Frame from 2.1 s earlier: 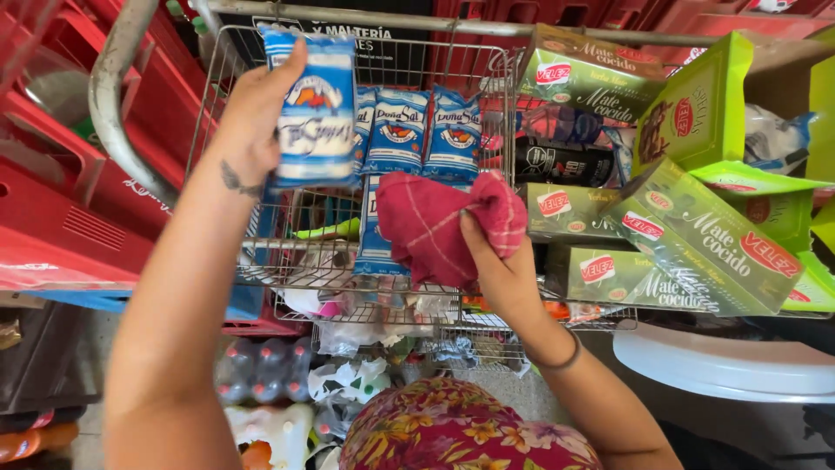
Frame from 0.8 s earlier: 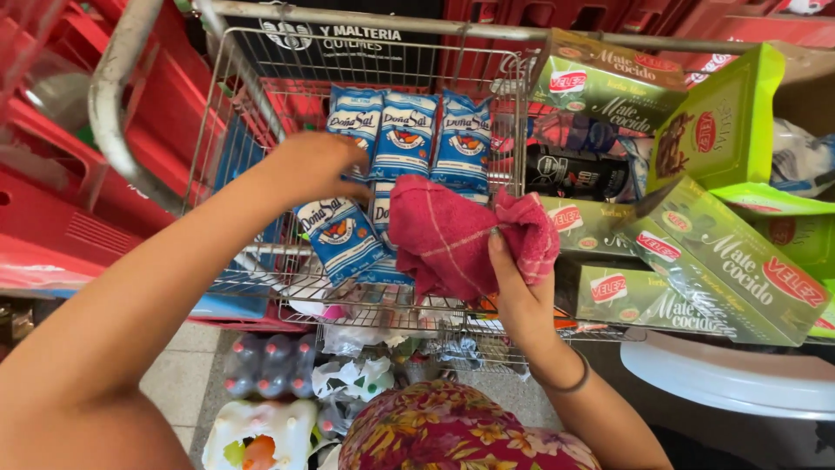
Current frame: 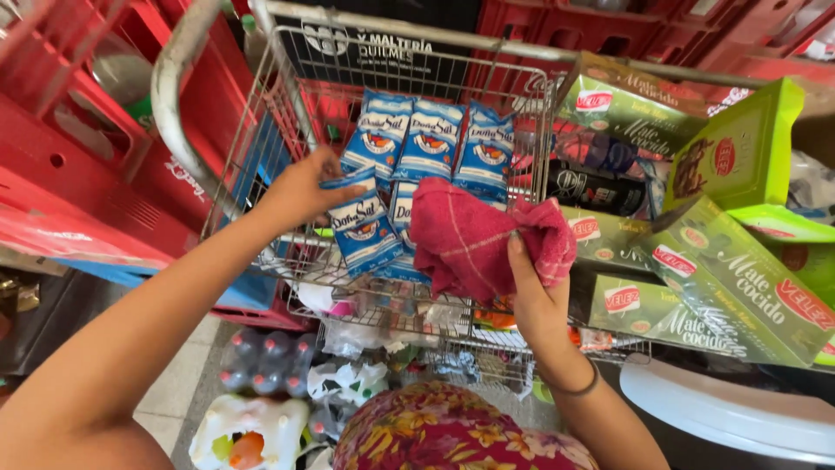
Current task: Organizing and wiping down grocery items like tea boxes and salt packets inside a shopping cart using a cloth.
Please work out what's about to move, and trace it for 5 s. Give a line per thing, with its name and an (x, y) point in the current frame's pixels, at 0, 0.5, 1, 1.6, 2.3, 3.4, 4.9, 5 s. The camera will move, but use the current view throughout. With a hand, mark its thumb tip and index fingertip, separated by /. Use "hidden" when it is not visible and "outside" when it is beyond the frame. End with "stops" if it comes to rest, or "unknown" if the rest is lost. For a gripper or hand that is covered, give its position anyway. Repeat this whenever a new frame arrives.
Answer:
blue and white Doña Sal salt packet: (361, 222) (365, 225) (362, 186) (359, 217) (364, 226) (362, 206) stops
pink-red checked cloth: (485, 240) (481, 242) (486, 241) (494, 242) (499, 241) (474, 122) (489, 203) (486, 202)
left hand: (362, 192)/(339, 174) (358, 196)/(341, 181) (357, 161)/(341, 141) (360, 180)/(352, 167) (400, 218)/(410, 169) (454, 86)/(449, 86) (487, 200)/(448, 198) (487, 199)/(448, 198)
right hand: (514, 244)/(517, 223) (515, 248)/(519, 223) (518, 245)/(524, 219) (526, 247)/(531, 222) (526, 243)/(532, 218) (532, 240)/(518, 219) (810, 165)/outside (810, 185)/outside

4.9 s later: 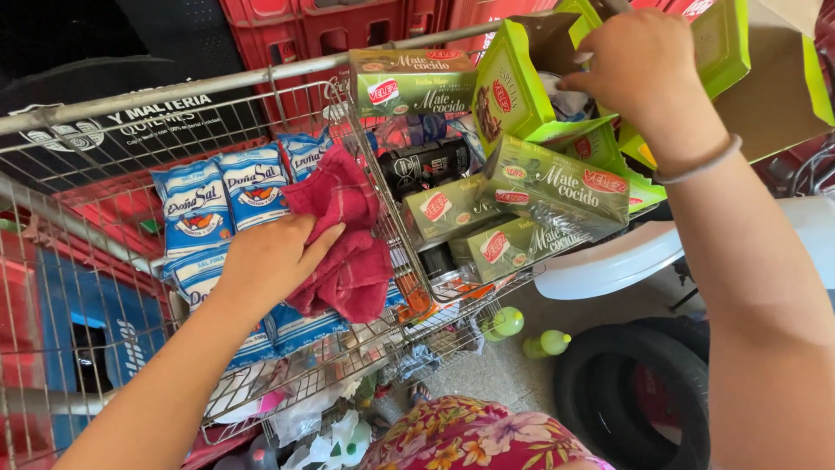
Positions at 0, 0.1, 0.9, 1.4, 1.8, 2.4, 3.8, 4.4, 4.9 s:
pink-red checked cloth: (342, 235) (339, 235) (337, 235) (334, 234) (321, 261) stops
blue and white Doña Sal salt packet: (566, 97) (565, 91) (560, 64) (486, 120) (411, 177) (297, 264) (317, 226) (330, 228) (239, 172)
left hand: (339, 233)/(302, 250) (338, 232)/(302, 250) (337, 232)/(303, 248) (328, 234)/(307, 245) (306, 194)/(320, 179) (301, 240)/(313, 234) (328, 240)/(321, 215) (331, 235)/(329, 223) (226, 168)/(240, 149)
right hand: (555, 84)/(579, 58) (562, 99)/(581, 71) (571, 31)/(590, 29) unknown

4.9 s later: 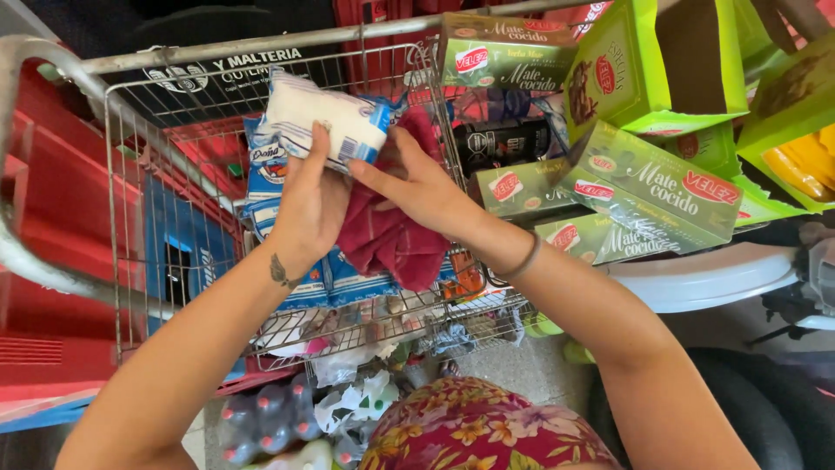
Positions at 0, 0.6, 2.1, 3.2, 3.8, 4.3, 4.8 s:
blue and white Doña Sal salt packet: (326, 123) (367, 99) (325, 134) (309, 127) (304, 122) (286, 107) (285, 106)
left hand: (316, 117)/(330, 101) (326, 141)/(370, 129) (272, 100)/(284, 89) (251, 84)/(268, 78) (238, 84)/(256, 74) (208, 75)/(230, 61) (207, 79)/(226, 58)
right hand: (346, 165)/(368, 129) (402, 110)/(426, 95) (435, 86)/(437, 96) (442, 90)/(417, 97) (413, 111)/(403, 134) (387, 145)/(390, 168) (391, 146)/(410, 173)

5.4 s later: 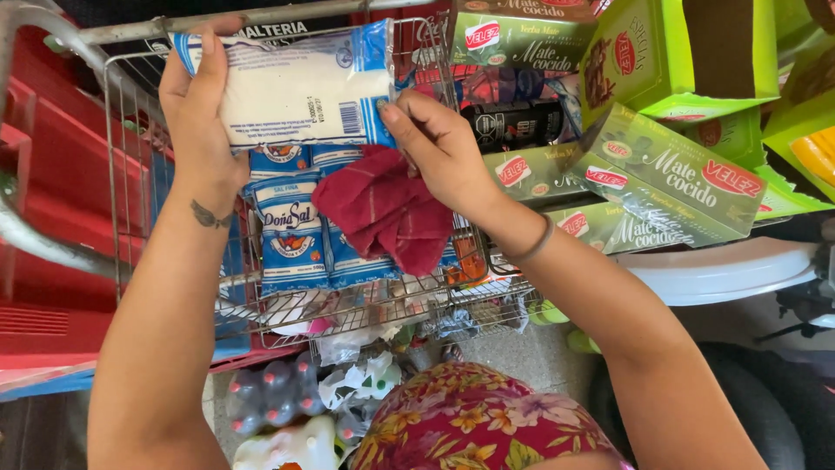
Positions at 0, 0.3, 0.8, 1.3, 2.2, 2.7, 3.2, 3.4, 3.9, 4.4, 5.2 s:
pink-red checked cloth: (385, 206) (385, 206) (385, 206) (385, 206) (385, 206) (385, 206) (368, 193) (377, 135) (335, 151) (344, 145) (318, 168)
blue and white Doña Sal salt packet: (290, 87) (288, 94) (319, 177) (326, 185) (345, 150) (307, 122) (228, 100) (248, 103) (298, 111) (332, 151) (244, 100)
left hand: (211, 49)/(235, 30) (215, 43)/(237, 30) (323, 121)/(337, 122) (303, 78)/(309, 129) (308, 94)/(362, 107) (259, 89)/(307, 84) (158, 84)/(225, 55) (175, 83)/(232, 60) (238, 96)/(259, 98) (288, 109)/(297, 95) (174, 92)/(234, 74)
right hand: (389, 113)/(404, 148) (412, 96)/(419, 137) (350, 216)/(345, 155) (343, 216)/(332, 185) (352, 162)/(357, 133) (383, 126)/(366, 103) (380, 187)/(390, 171) (416, 133)/(426, 94) (326, 209)/(321, 137) (301, 73)/(275, 23) (352, 218)/(283, 201)

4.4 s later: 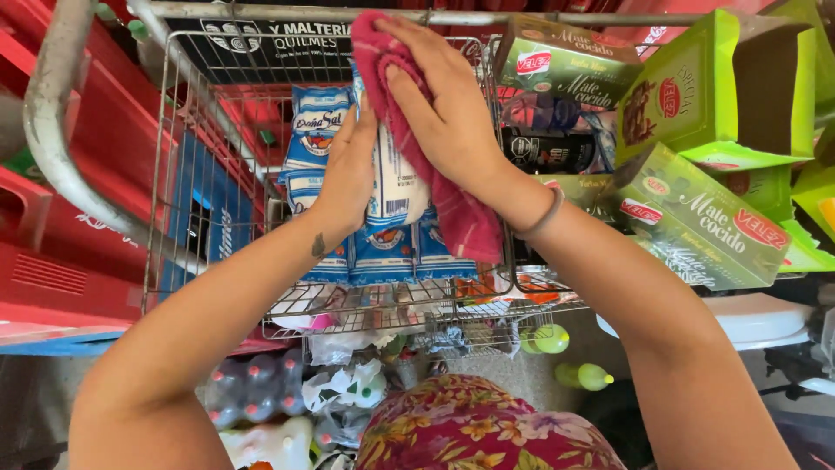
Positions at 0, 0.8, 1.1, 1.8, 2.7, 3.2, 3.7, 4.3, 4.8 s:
pink-red checked cloth: (424, 144) (384, 163) (422, 219) (407, 160) (381, 232) (382, 192) (402, 147) (427, 216) (436, 233)
blue and white Doña Sal salt packet: (391, 150) (319, 90) (311, 93) (363, 144) (317, 88) (362, 117) (348, 111) (312, 85) (370, 101)
left hand: (365, 103)/(364, 93) (262, 72)/(311, 64) (245, 63)/(283, 48) (358, 92)/(394, 97) (257, 55)/(297, 47) (319, 77)/(354, 95) (310, 65)/(312, 64) (245, 54)/(294, 39) (323, 66)/(345, 54)
right hand: (394, 71)/(377, 22) (401, 216)/(346, 190) (428, 221)/(422, 171) (371, 83)/(387, 20) (382, 245)/(363, 201) (364, 148)/(350, 96) (397, 80)/(408, 46) (428, 182)/(435, 133) (406, 161)/(397, 157)

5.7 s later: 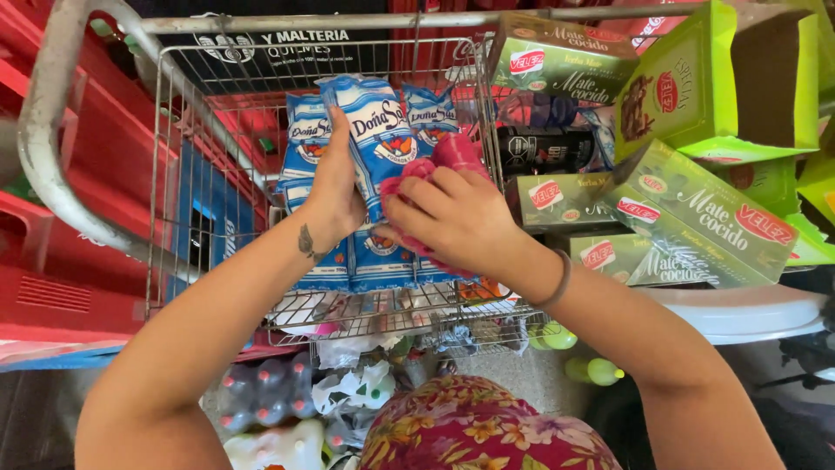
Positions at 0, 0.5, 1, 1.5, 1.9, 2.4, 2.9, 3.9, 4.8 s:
pink-red checked cloth: (433, 196) (462, 167) (392, 209) (440, 162) (408, 203) (396, 209) (412, 173) (407, 205) (447, 235)
blue and white Doña Sal salt packet: (378, 141) (364, 125) (382, 127) (394, 157) (361, 136) (371, 142) (374, 171) (382, 136) (336, 109)
left hand: (337, 107)/(380, 131) (305, 102)/(363, 104) (330, 99)/(382, 122) (353, 112)/(403, 145) (305, 94)/(367, 105) (327, 105)/(367, 148) (354, 112)/(399, 157) (335, 97)/(361, 105) (283, 60)/(328, 58)
right hand: (385, 217)/(390, 194) (483, 122)/(501, 96) (384, 210)/(362, 178) (425, 88)/(423, 56) (382, 226)/(401, 136) (394, 215)/(386, 158) (386, 107)/(388, 50) (392, 195)/(391, 141) (459, 221)/(454, 172)

